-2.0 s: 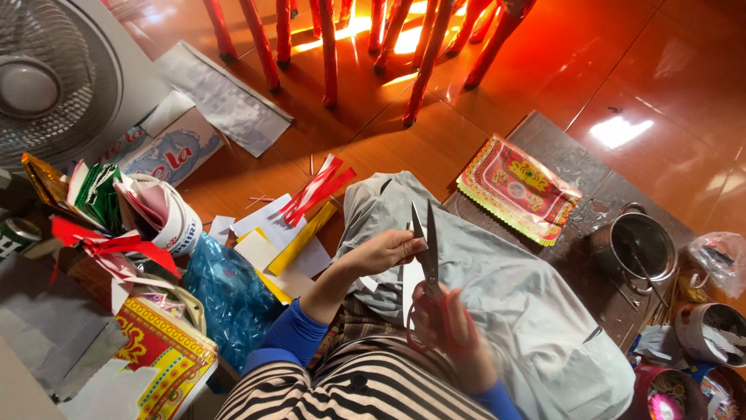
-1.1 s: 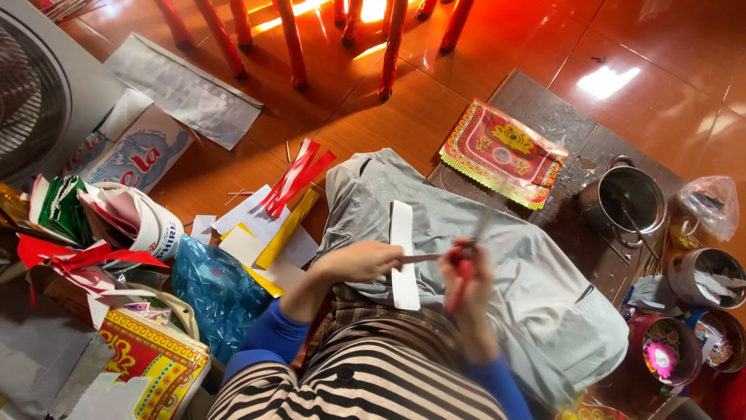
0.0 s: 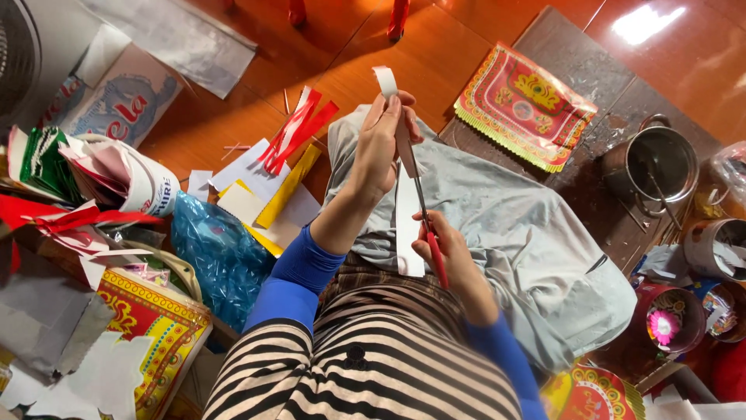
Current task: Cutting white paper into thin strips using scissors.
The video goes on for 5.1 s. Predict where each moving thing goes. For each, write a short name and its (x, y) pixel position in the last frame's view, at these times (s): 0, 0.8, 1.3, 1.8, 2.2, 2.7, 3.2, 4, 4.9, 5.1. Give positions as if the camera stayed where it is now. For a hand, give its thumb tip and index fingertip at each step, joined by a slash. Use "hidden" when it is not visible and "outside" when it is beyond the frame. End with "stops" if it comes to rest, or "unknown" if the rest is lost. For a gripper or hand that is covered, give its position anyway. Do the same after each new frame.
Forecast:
red-handled scissors: (425, 219) (424, 224) (426, 225) (426, 224) (427, 225) (427, 226) (428, 228) (432, 225) (438, 221) (441, 219)
narrow white paper strip: (400, 126) (386, 109) (404, 120) (407, 129) (415, 135) (412, 133) (415, 160) (425, 173) (435, 185) (439, 192)
left hand: (392, 98)/(411, 100) (377, 94)/(398, 95) (401, 109)/(417, 113) (399, 107)/(415, 117) (408, 111)/(423, 125) (407, 113)/(422, 126) (404, 112)/(420, 121) (420, 120)/(419, 123) (435, 138)/(433, 140) (441, 148)/(442, 150)
right hand: (413, 244)/(416, 219) (412, 245)/(415, 221) (410, 237)/(416, 218) (408, 232)/(417, 225) (409, 233)/(420, 223) (408, 228)/(422, 226) (409, 234)/(422, 231) (414, 226)/(426, 226) (420, 225)/(431, 218) (424, 222)/(433, 222)

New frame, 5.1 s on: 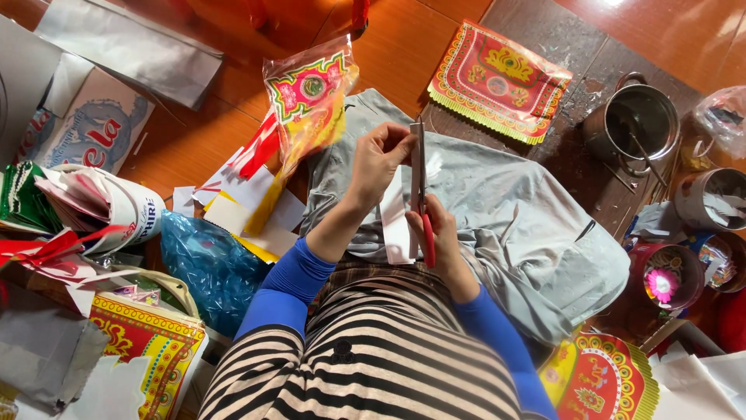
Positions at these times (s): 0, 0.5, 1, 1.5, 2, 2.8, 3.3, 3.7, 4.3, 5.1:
red-handled scissors: (423, 208) (429, 206) (416, 213) (411, 211) (412, 215) (413, 216) (414, 212) (420, 212) (425, 210) (485, 185)
narrow white paper strip: (416, 181) (424, 179) (397, 126) (388, 110) (390, 111) (387, 123) (400, 144) (409, 148) (423, 178) (298, 140)
left hand: (412, 136)/(414, 138) (427, 177)/(427, 176) (387, 96)/(402, 113) (375, 84)/(393, 99) (377, 87)/(389, 104) (375, 82)/(385, 98) (385, 101)/(399, 118) (395, 110)/(404, 119) (416, 148)/(418, 146) (441, 209)/(439, 204)
right hand: (406, 212)/(416, 212) (411, 207)/(416, 209) (409, 222)/(401, 209) (393, 223)/(398, 206) (394, 222)/(404, 215) (397, 222)/(414, 218) (395, 218)/(410, 211) (401, 216)/(411, 214) (407, 210)/(417, 212) (446, 202)/(458, 188)

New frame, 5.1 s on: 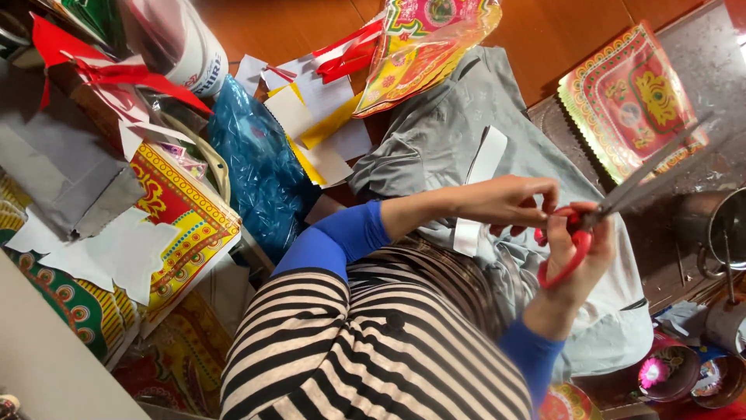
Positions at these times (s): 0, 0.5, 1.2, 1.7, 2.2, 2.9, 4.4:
red-handled scissors: (594, 215) (564, 200) (511, 223) (511, 223) (511, 223) (511, 223) (669, 255)
narrow white paper strip: (407, 63) (344, 5) (284, 77) stops
wide white paper strip: (480, 181) (480, 181) (480, 181) (480, 181) (480, 181) (480, 181) (566, 257)
plastic packet of colorful paper decorations: (422, 41) (422, 41) (440, 33) (454, 67) (736, 286) outside outside
left hand: (547, 220)/(544, 214) (341, 29)/(343, 17) (373, 87)/(366, 72) (373, 45)/(370, 36) (570, 166)/(572, 151) (531, 192)/(541, 185) (516, 266)/(523, 267)
right hand: (555, 216)/(575, 207) (546, 189)/(566, 184) (433, 73)/(465, 42) (494, 54)/(510, 37) outside outside (609, 248)/(676, 252)

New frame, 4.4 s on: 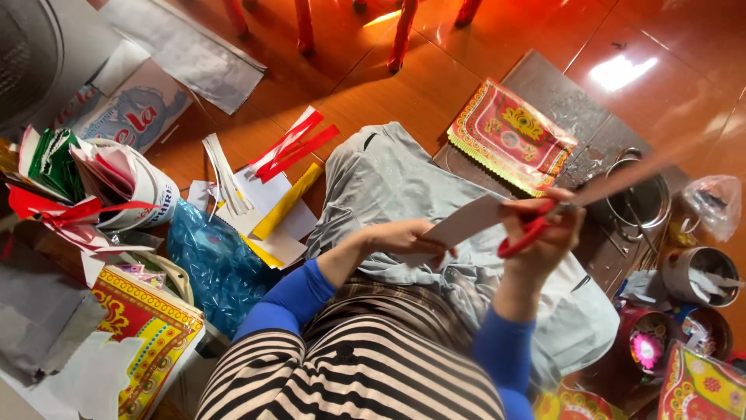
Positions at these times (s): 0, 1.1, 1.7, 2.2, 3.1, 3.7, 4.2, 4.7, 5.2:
red-handled scissors: (563, 208) (418, 229) (417, 229) (417, 231) (411, 235) (414, 233) (419, 233) (433, 229) (477, 202)
wide white paper strip: (464, 222) (402, 113) (401, 113) (399, 109) (397, 166) (407, 194) (410, 207) (412, 217) (426, 216)
left hand: (444, 252)/(453, 252) (404, 116)/(436, 125) (400, 117)/(435, 125) (386, 104)/(424, 105) (379, 109)/(416, 107) (391, 119)/(428, 117) (399, 140)/(431, 127) (397, 146)/(430, 138) (408, 160)/(439, 153)
right hand: (497, 207)/(537, 191) (410, 240)/(407, 219) (407, 240)/(407, 222) (405, 237)/(405, 232) (399, 239)/(400, 239) (399, 235)/(403, 232) (400, 230)/(404, 232) (412, 234)/(414, 235) (429, 219)/(445, 203)

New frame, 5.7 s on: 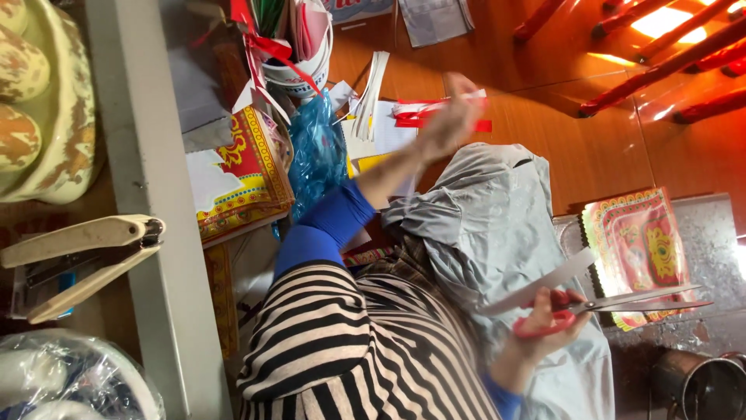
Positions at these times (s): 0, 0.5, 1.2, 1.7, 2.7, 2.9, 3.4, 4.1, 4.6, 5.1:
red-handled scissors: (586, 307) (573, 303) (569, 292) (576, 296) (553, 350) (547, 350) (548, 347) (582, 337) (556, 333) (546, 328)
wide white paper strip: (539, 283) (532, 285) (526, 281) (533, 282) (558, 280) (546, 273) (562, 270) (546, 314) (663, 246) (691, 247)
right hand: (547, 288)/(571, 291) (539, 289)/(559, 290) (535, 283)/(555, 285) (540, 286)/(561, 287) (551, 378)/(533, 329) (545, 381)/(519, 328) (552, 380)/(521, 327) (547, 336)/(575, 333) (532, 331)/(548, 325) (520, 330)/(538, 319)

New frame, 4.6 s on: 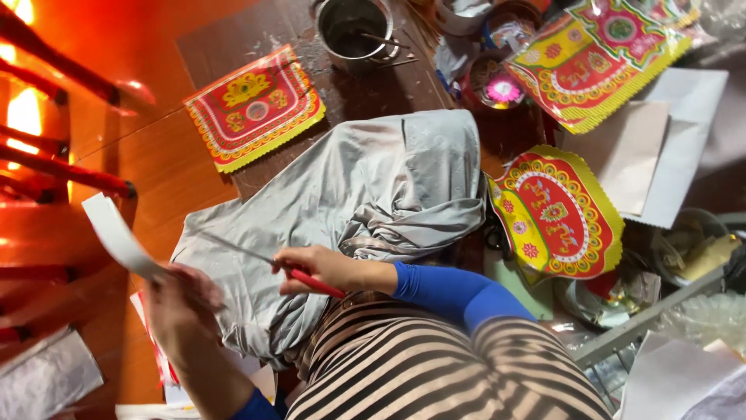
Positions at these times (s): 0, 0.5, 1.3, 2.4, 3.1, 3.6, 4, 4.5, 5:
red-handled scissors: (280, 265) (281, 272) (284, 267) (294, 263) (296, 265) (301, 257) (286, 256) (289, 237) (280, 249)
wide white paper strip: (131, 249) (121, 227) (154, 229) (231, 256) (237, 259) (294, 255) (272, 253) (254, 246) (197, 216)
left hand: (168, 271)/(183, 272) (125, 219)/(137, 205) (125, 226)/(154, 215) (151, 233)/(176, 223) (173, 238)/(179, 237) (230, 227)/(233, 223) (244, 240)/(244, 238) (262, 265)/(275, 264) (212, 260)/(232, 267)
right hand: (282, 292)/(276, 272) (289, 297)/(275, 279) (283, 290)/(285, 274) (284, 282)/(282, 267) (282, 283)/(285, 269) (289, 264)/(288, 253) (285, 259)/(274, 248) (281, 257)/(283, 248) (278, 270)/(275, 256)

